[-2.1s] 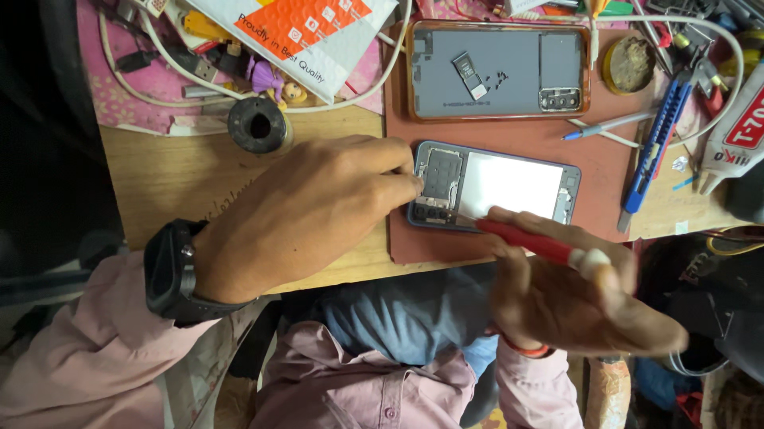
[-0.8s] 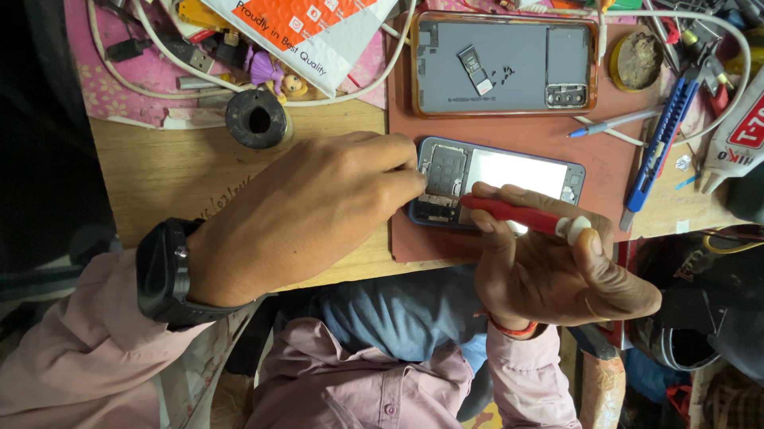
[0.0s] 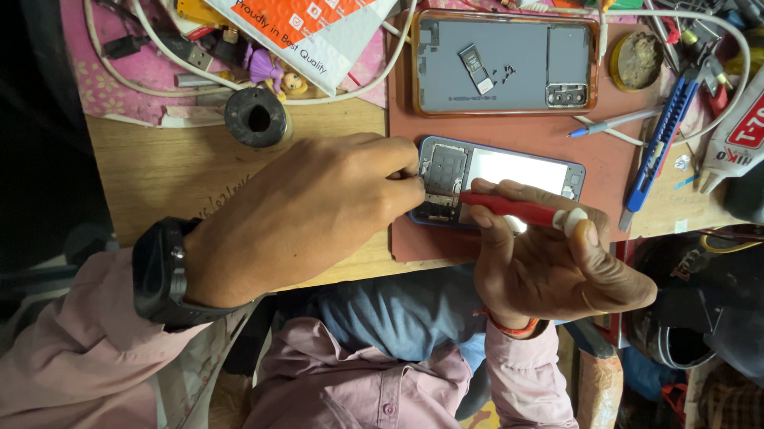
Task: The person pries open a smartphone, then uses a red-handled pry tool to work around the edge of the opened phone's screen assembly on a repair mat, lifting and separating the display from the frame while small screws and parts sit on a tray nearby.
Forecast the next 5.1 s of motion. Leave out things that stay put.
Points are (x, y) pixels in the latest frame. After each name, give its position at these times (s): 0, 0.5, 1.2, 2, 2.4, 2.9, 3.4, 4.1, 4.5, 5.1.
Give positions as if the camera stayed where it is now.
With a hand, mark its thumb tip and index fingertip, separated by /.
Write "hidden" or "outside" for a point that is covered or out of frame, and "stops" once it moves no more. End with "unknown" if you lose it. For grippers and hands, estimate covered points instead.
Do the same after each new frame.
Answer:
red screwdriver with white cap: (517, 210) (529, 213) (521, 208) (481, 179) (486, 197) (491, 190) (488, 197) (474, 195) (662, 93) (538, 64)
left hand: (387, 208)/(390, 200) (386, 210)/(380, 203) (383, 204)/(390, 193) (386, 206)/(402, 191) (387, 203)/(400, 190) (387, 199)/(409, 187) (388, 197)/(409, 185) (386, 198)/(408, 188) (382, 197)/(402, 191) (381, 198)/(402, 192)
right hand: (498, 206)/(594, 207) (503, 202)/(621, 212) (500, 207)/(615, 225) (463, 194)/(539, 182) (481, 201)/(538, 183) (478, 193)/(568, 182) (462, 210)/(540, 198) (468, 203)/(524, 199) (616, 78)/(656, 41) (529, 72)/(527, 62)

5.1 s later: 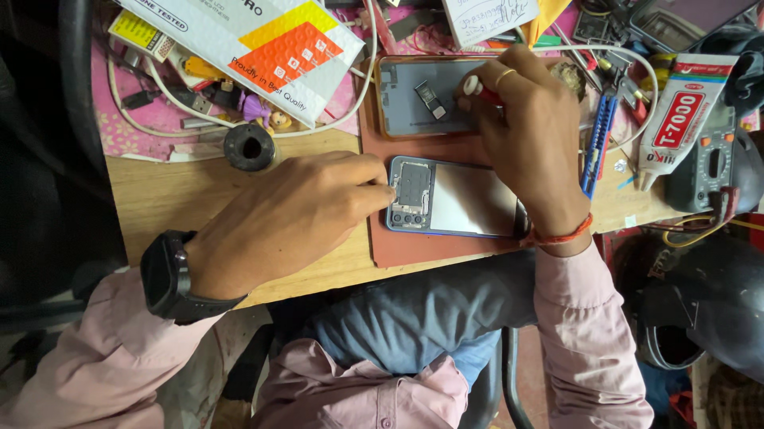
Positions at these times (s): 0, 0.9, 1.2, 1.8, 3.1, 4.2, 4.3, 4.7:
red screwdriver with white cap: (481, 93) (465, 157) (469, 158) (411, 223) (525, 210) (474, 237) stops
left hand: (360, 208)/(377, 202) (405, 157)/(425, 147) (410, 163)/(420, 159) (400, 158)/(399, 155) (413, 184)/(404, 179) (390, 172)/(380, 154) stops
right hand: (475, 100)/(472, 92) (421, 151)/(439, 144) (442, 154)/(448, 155) (414, 233)/(400, 211) (484, 193)/(477, 193) (448, 226)/(515, 220) stops

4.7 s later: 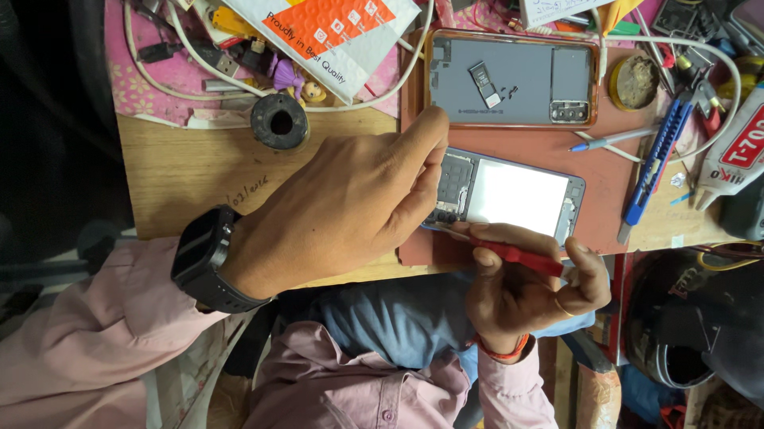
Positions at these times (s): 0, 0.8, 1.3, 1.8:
red screwdriver with white cap: (514, 254) (480, 245) (473, 243) (470, 241)
left hand: (437, 173)/(430, 152) (431, 183)/(429, 157) (427, 192)/(429, 164) (429, 192)/(426, 170)
right hand: (484, 239)/(567, 241) (466, 250)/(489, 220) (497, 241)/(524, 242) (485, 244)/(528, 247)

